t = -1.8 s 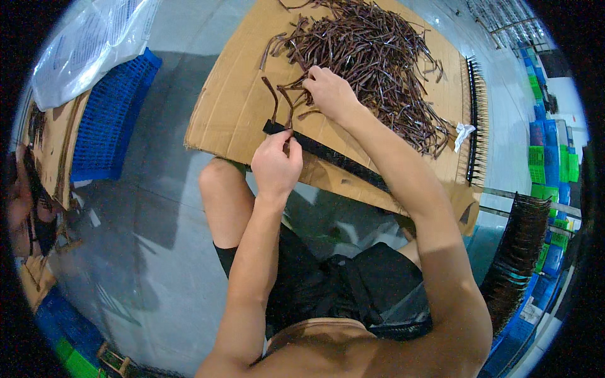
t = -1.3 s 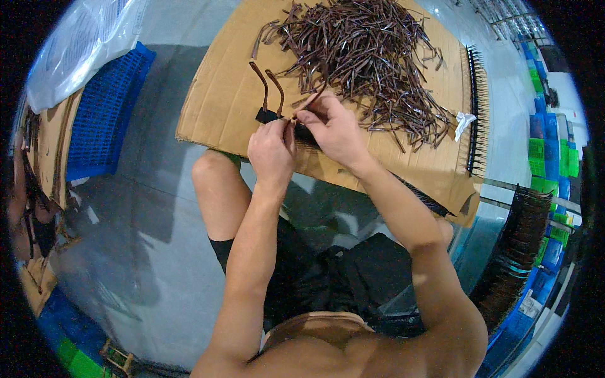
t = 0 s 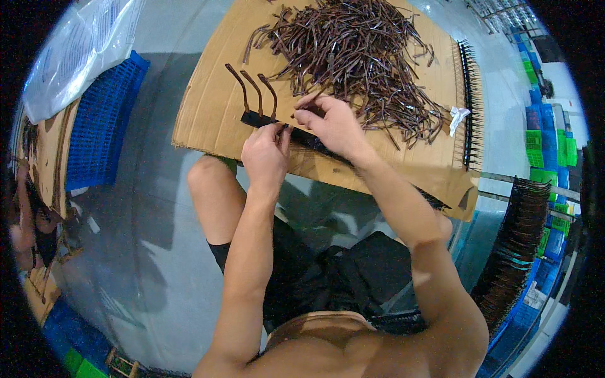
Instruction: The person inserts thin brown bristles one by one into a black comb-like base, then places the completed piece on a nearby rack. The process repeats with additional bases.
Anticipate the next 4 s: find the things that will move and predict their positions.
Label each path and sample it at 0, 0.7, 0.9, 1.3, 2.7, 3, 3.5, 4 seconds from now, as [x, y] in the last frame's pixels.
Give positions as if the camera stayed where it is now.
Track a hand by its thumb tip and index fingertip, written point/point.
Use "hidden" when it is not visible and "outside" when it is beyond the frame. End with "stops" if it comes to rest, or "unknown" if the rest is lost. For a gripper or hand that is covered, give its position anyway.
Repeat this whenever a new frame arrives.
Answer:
curved brown bristle: [310, 102] [276, 97] stops
curved brown bristle: hidden hidden [342, 96] [321, 100] [256, 81] stops
curved brown bristle: hidden hidden hidden hidden [343, 112] [339, 111] [322, 110] [274, 88]
left hand: [287, 130]/[280, 129] [278, 125]/[271, 127] [289, 128]/[281, 125] [289, 128]/[283, 127] [298, 133]/[292, 132] [297, 133]/[293, 131] [296, 135]/[291, 134] [298, 131]/[289, 128]
right hand: [299, 114]/[299, 109] [327, 95]/[337, 99] [336, 99]/[343, 110] [302, 113]/[304, 113] [319, 114]/[319, 111] [310, 121]/[311, 116] [300, 131]/[299, 121] [324, 101]/[327, 101]

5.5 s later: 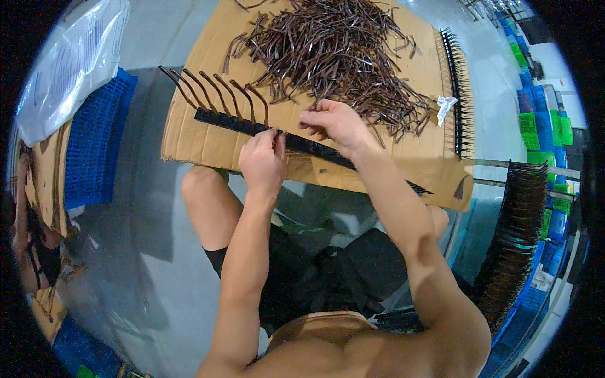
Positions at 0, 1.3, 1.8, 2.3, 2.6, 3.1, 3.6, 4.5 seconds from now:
long black comb-like base: [301, 145] [294, 140] [295, 140] [294, 144] [286, 136] [288, 138] [287, 138] [282, 134]
curved brown bristle: [311, 107] [269, 104] [249, 97] stops
curved brown bristle: hidden hidden [304, 103] [294, 112] [266, 102] [242, 91] stops
curved brown bristle: hidden hidden hidden hidden hidden [305, 117] [287, 112] [259, 99]
right hand: [301, 115]/[304, 116] [325, 89]/[336, 97] [295, 109]/[295, 113] [287, 129]/[283, 117] [329, 97]/[338, 99] [303, 112]/[301, 120] [282, 131]/[285, 123] [349, 101]/[345, 94]

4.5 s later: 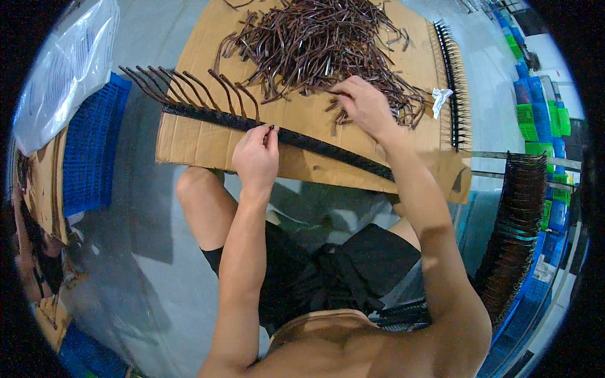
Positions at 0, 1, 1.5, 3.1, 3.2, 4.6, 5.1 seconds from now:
long black comb-like base: [274, 133] [275, 133] [273, 133] [266, 131] [265, 130] [258, 128] [252, 126]
curved brown bristle: [329, 91] [261, 106] [236, 95] [236, 95] [236, 95] hidden hidden
curved brown bristle: hidden hidden [343, 119] [256, 101] stops
curved brown bristle: hidden hidden hidden [304, 108] [298, 113] [252, 97] [252, 97]
curved brown bristle: hidden hidden hidden hidden hidden [288, 119] [268, 106]
left hand: [273, 129]/[267, 127] [265, 128]/[260, 126] [273, 131]/[264, 128] [281, 137]/[278, 135] stops
right hand: [341, 97]/[336, 90] [313, 95]/[319, 96] [336, 101]/[339, 109] [285, 128]/[286, 123] [283, 130]/[285, 124] [288, 133]/[289, 124] [375, 128]/[374, 121]

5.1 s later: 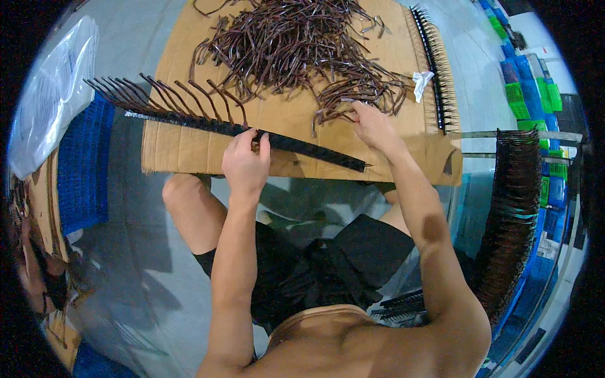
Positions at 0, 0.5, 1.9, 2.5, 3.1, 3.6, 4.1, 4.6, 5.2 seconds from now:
long black comb-like base: [230, 129] [228, 129] [227, 129] [223, 131] [220, 128] [219, 130] [221, 128] [222, 129] [216, 128]
curved brown bristle: [344, 113] [278, 108] [220, 108] [220, 108] [220, 108] [220, 108] [220, 108] hidden hidden
curved brown bristle: hidden hidden [274, 104] [242, 110] [242, 110] [242, 110] [242, 110] [242, 110] hidden
curved brown bristle: hidden hidden hidden [353, 92] [293, 106] [282, 110] [226, 109] stops
curved brown bristle: hidden hidden hidden [356, 95] [294, 106] [284, 109] [287, 113] [289, 119] [246, 115]
left hand: [262, 134]/[256, 132] [260, 135]/[257, 134] [260, 137]/[254, 138] [255, 139]/[247, 139] [262, 138]/[257, 136] [263, 138]/[257, 134] [272, 144]/[263, 142] [270, 144]/[267, 142] [251, 139]/[245, 141]
right hand: [355, 118]/[353, 110] [267, 129]/[268, 121] [258, 130]/[259, 124] [359, 101]/[355, 89] [284, 109]/[285, 108] [269, 125]/[272, 122] [273, 126]/[275, 123] [269, 137]/[272, 132] [327, 95]/[332, 100]

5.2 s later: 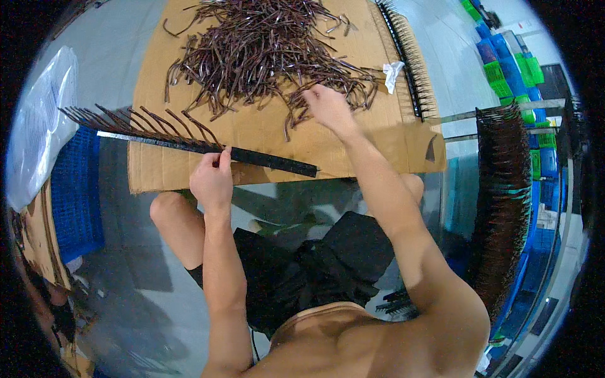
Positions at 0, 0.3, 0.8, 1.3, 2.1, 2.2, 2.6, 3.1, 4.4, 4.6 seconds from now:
long black comb-like base: [192, 146] [188, 148] [185, 146] [191, 146] [185, 143] [181, 147] [180, 145] [182, 145] [179, 144] [176, 143]
curved brown bristle: hidden [300, 117] [231, 123] [244, 128] [208, 130] stops
curved brown bristle: hidden hidden hidden hidden [292, 117] [283, 116] [247, 121] [223, 131] [212, 127] [212, 127]
curved brown bristle: hidden hidden hidden hidden hidden hidden hidden [294, 122] [231, 129] [229, 130]
left hand: [226, 152]/[221, 155] [239, 153]/[230, 151] [236, 152]/[233, 156] [236, 153]/[231, 154] [242, 152]/[235, 151] [242, 152]/[235, 151] [240, 152]/[236, 151] [236, 151]/[231, 156] [239, 152]/[234, 158] [249, 155]/[241, 156]
right hand: [295, 99]/[301, 103] [302, 100]/[311, 106] [238, 143]/[241, 132] [235, 149]/[236, 141] [294, 106]/[297, 119] [289, 109]/[289, 119] [241, 140]/[244, 136] [291, 118]/[304, 120] [278, 120]/[275, 113] [294, 110]/[288, 105]

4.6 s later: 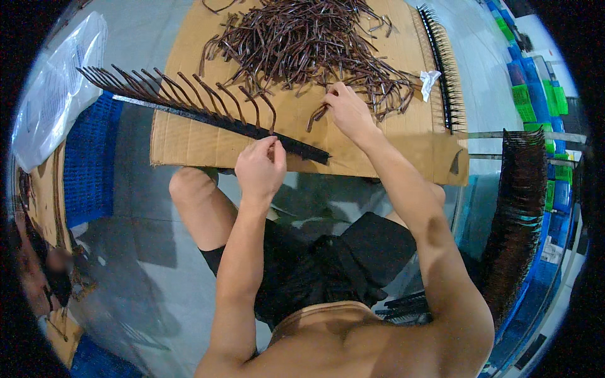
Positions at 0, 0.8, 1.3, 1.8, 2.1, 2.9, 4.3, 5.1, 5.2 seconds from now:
curved brown bristle: [320, 111] [312, 116] [265, 110] stops
curved brown bristle: hidden hidden [348, 92] [326, 113] [302, 124] [284, 115] stops
curved brown bristle: hidden hidden hidden hidden hidden [356, 120] [292, 120] [298, 113] [298, 113]
left hand: [282, 141]/[273, 141] [281, 140]/[277, 140] [287, 148]/[281, 149] [294, 146]/[288, 145] [290, 147]/[286, 144] [291, 146]/[282, 143] [288, 144]/[283, 144] [304, 148]/[296, 146] [304, 148]/[296, 146]
right hand: [331, 103]/[326, 97] [293, 131]/[295, 126] [344, 102]/[346, 95] [306, 135]/[306, 129] [295, 146]/[295, 140] [354, 115]/[357, 115] [294, 140]/[293, 134] [311, 154]/[315, 144] [314, 152]/[319, 143]

